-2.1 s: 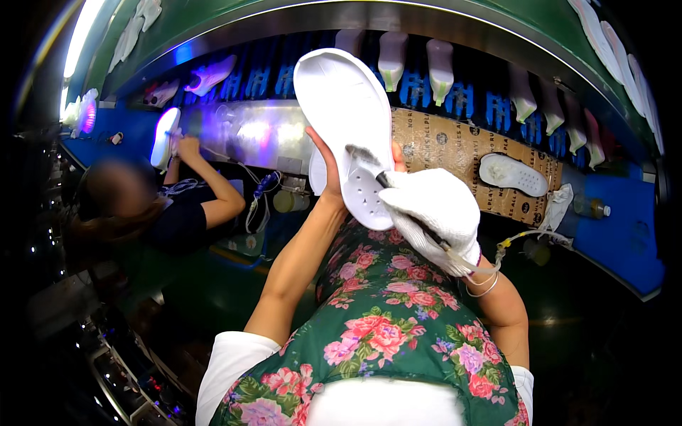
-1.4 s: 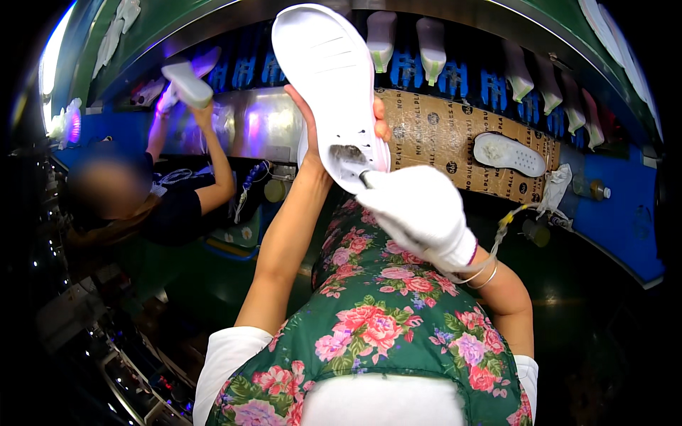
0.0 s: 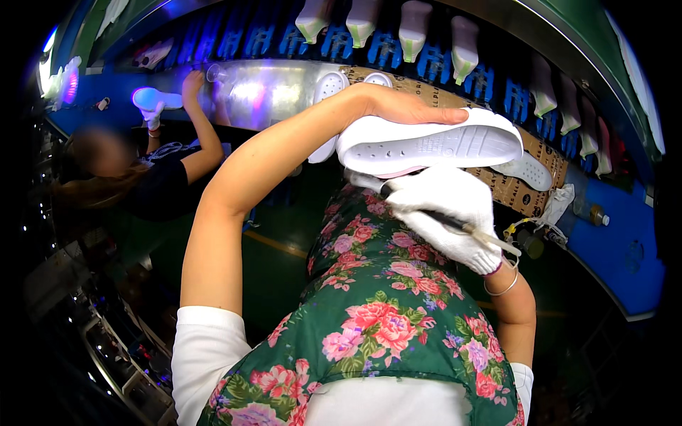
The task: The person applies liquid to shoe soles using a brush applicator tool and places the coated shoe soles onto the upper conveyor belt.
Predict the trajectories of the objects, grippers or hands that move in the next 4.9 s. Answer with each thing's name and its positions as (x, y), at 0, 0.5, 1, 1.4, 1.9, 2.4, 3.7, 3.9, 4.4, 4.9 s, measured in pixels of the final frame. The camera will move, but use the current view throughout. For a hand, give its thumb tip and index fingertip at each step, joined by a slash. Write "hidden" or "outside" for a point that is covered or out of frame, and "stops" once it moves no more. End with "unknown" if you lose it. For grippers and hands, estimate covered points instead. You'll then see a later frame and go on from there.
brush applicator with tube: (390, 192) (405, 177) (432, 165) (450, 141) (431, 161) (442, 99) (394, 152) (408, 147) (418, 170) (405, 178)
white shoe sole: (428, 145) (428, 134) (416, 114) (413, 130) (409, 124) (412, 122) (397, 70) (402, 62) (422, 68) (468, 95)
left hand: (475, 120)/(440, 127) (478, 110)/(443, 117) (421, 55)/(452, 93) (411, 113)/(437, 114) (358, 122)/(408, 107) (363, 120)/(425, 112) (340, 78)/(438, 75) (331, 72)/(435, 68) (347, 63)/(439, 73) (363, 59)/(462, 86)
right hand: (405, 214)/(398, 203) (417, 205)/(409, 190) (438, 179)/(445, 165) (460, 152)/(465, 139) (438, 182)/(441, 172) (442, 154)/(448, 118) (411, 164)/(410, 150) (393, 182)/(395, 169) (417, 189)/(415, 177) (409, 217)/(403, 201)

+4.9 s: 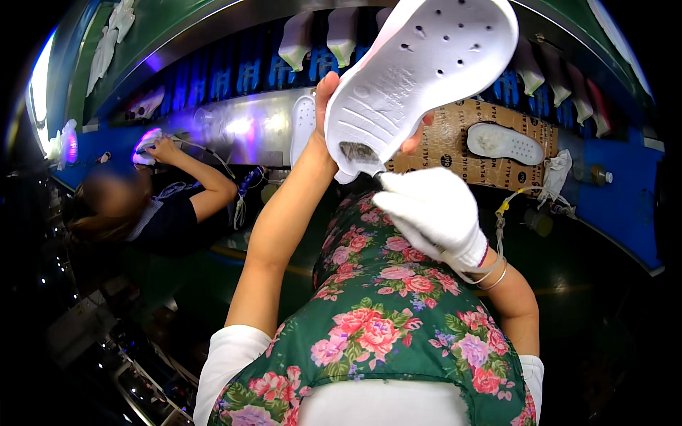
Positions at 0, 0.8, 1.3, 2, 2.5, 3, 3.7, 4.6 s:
brush applicator with tube: (380, 179) (403, 172) (519, 175) (443, 166) (458, 159) (378, 149) (381, 103) (337, 182)
white shoe sole: (410, 80) (403, 90) (438, 72) hidden hidden hidden hidden hidden
white shoe sole: outside outside outside outside (285, 130) (376, 175) (374, 149) (316, 102)
left hand: (315, 74)/(418, 74) (332, 76)/(410, 77) (344, 101)/(447, 66) outside (191, 100)/(204, 82) (321, 146)/(396, 154) (311, 124)/(382, 108) (258, 106)/(352, 91)
right hand: (395, 217)/(380, 202) (412, 194)/(411, 178) (519, 193)/(528, 173) (451, 171)/(454, 158) (472, 171)/(469, 148) (392, 165)/(391, 141) (390, 137)/(384, 123) (362, 199)/(342, 184)

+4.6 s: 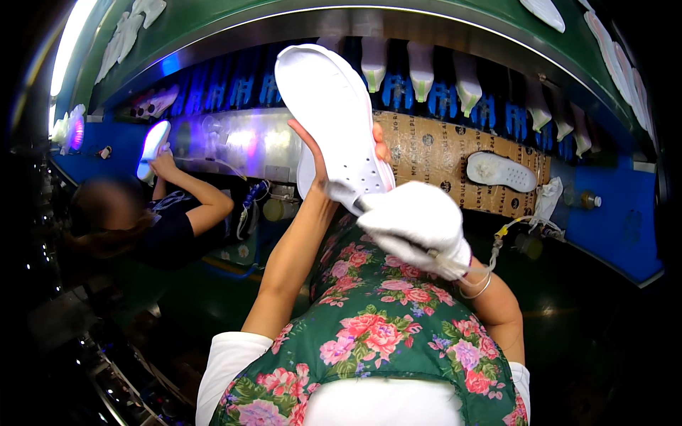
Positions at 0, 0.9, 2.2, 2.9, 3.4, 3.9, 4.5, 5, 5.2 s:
brush applicator with tube: (363, 206) (365, 204) (377, 188) (424, 156) (409, 175) (471, 157) (420, 171) (427, 169) (426, 146)
white shoe sole: (337, 126) (387, 124) (395, 122) (417, 100) (414, 110) (409, 111) (407, 151) (400, 140) (399, 141)
left hand: (285, 124)/(376, 121) (337, 81)/(416, 110) (407, 72)/(419, 108) (435, 43)/(448, 78) (447, 56)/(437, 80) (392, 55)/(446, 81) (379, 129)/(413, 127) (351, 145)/(417, 126) (354, 142)/(417, 125)
right hand: (382, 221)/(370, 208) (382, 239)/(366, 227) (394, 207)/(388, 195) (439, 174)/(439, 156) (421, 200)/(413, 187) (477, 172)/(479, 152) (432, 187)/(433, 176) (435, 192)/(440, 183) (432, 174)/(436, 166)

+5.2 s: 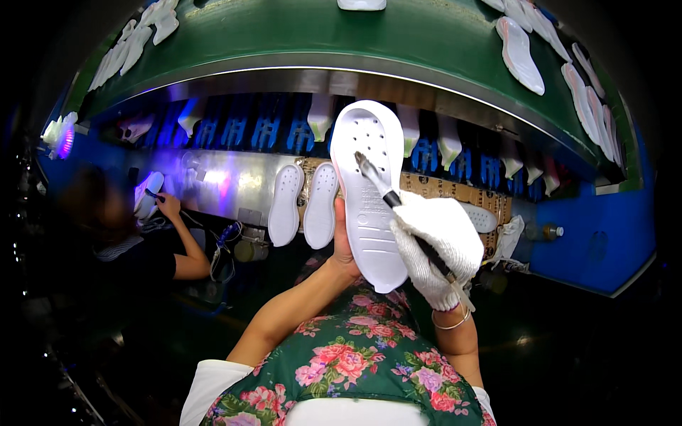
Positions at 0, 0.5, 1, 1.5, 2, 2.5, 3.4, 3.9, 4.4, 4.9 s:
brush applicator with tube: (392, 200) (372, 200) (385, 190) (377, 205) (365, 224) (374, 233) (354, 253) (414, 206) (467, 247) (430, 242)
white shoe sole: (370, 196) (376, 193) (385, 183) (364, 168) (355, 151) (378, 160) (417, 175) (389, 196) (445, 137) (497, 62)
left hand: (330, 195)/(387, 180) (341, 202)/(396, 196) (352, 188)/(400, 182) (323, 169)/(387, 158) (309, 154)/(389, 153) (318, 152)/(394, 149) (343, 153)/(414, 158) (351, 180)/(397, 189) (407, 124)/(463, 117) (405, 23)/(389, 5)
right hand: (397, 224)/(400, 217) (387, 222)/(390, 206) (392, 214)/(391, 206) (386, 222)/(389, 210) (376, 248)/(371, 236) (382, 254)/(381, 241) (367, 273)/(366, 261) (419, 223)/(421, 212) (473, 256)/(478, 243) (437, 245)/(440, 235)

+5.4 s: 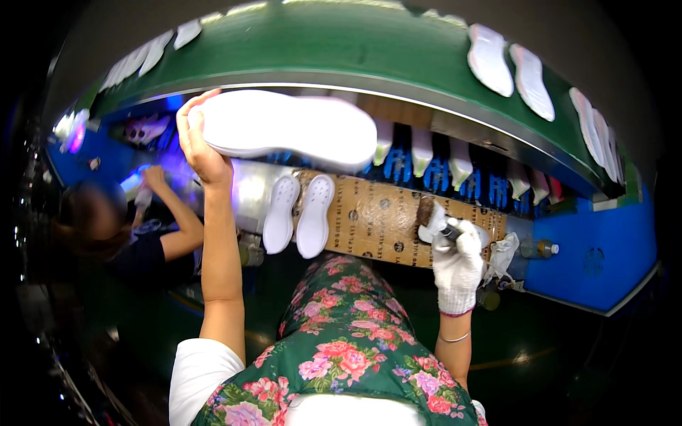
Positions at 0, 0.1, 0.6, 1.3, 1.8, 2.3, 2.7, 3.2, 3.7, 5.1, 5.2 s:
brush applicator with tube: (449, 231) (443, 228) (379, 227) (382, 197) (351, 224) (366, 205) (353, 214) (336, 249) (335, 243) (354, 243) (352, 244)
white shoe sole: (286, 128) (290, 189) (350, 255) (369, 235) (355, 223) (343, 204) (329, 182) (313, 170) (350, 170) (373, 196) (373, 194)
left hand: (208, 109)/(213, 94) (227, 128)/(242, 113) (311, 221)/(364, 232) (334, 211)/(387, 214) (318, 197)/(369, 191) (297, 179)/(354, 169) (280, 171)/(357, 172) (267, 161)/(347, 159) (301, 137)/(376, 160) (397, 165)/(386, 183) (395, 163)/(385, 182)
right hand: (460, 237)/(458, 225) (455, 235)/(454, 218) (393, 236)/(393, 218) (385, 218)/(382, 210) (368, 238)/(363, 231) (370, 232)/(369, 221) (357, 246)/(349, 233) (352, 261)/(344, 253) (347, 272)/(336, 258) (363, 264)/(355, 253) (361, 266)/(353, 255)

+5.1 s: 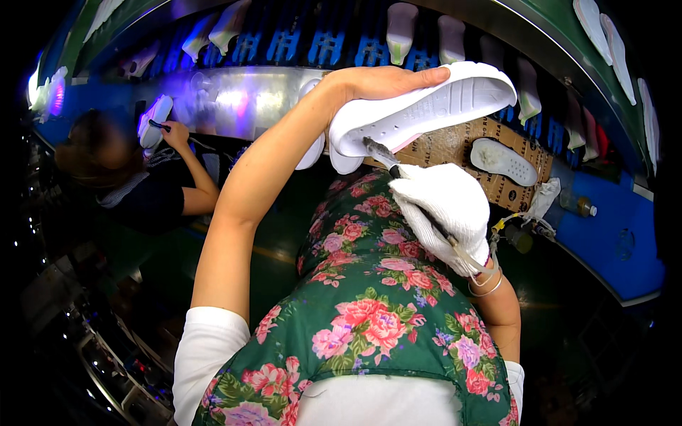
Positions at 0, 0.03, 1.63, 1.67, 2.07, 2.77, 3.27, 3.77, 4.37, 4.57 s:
brush applicator with tube: (395, 171) (392, 172) (438, 141) (438, 133) (418, 106) (395, 130) (423, 140) (427, 176) (410, 175) (403, 190)
white shoe sole: (422, 112) (422, 110) (397, 114) (395, 113) (404, 118) (393, 89) (413, 81) (446, 78) (474, 100) (480, 108)
left hand: (456, 78)/(433, 98) (454, 75)/(432, 97) (335, 112)/(423, 99) (337, 113)/(423, 99) (365, 123)/(425, 121) (340, 94)/(417, 81) (350, 72)/(439, 69) (386, 61)/(466, 68) (392, 56)/(477, 83) (385, 61)/(478, 91)
right hand: (404, 199)/(396, 187) (401, 201)/(394, 188) (441, 163)/(446, 147) (440, 160)/(445, 143) (419, 153)/(425, 123) (411, 159)/(413, 142) (426, 172)/(425, 155) (437, 192)/(443, 178) (415, 213)/(409, 196) (413, 218)/(414, 204)

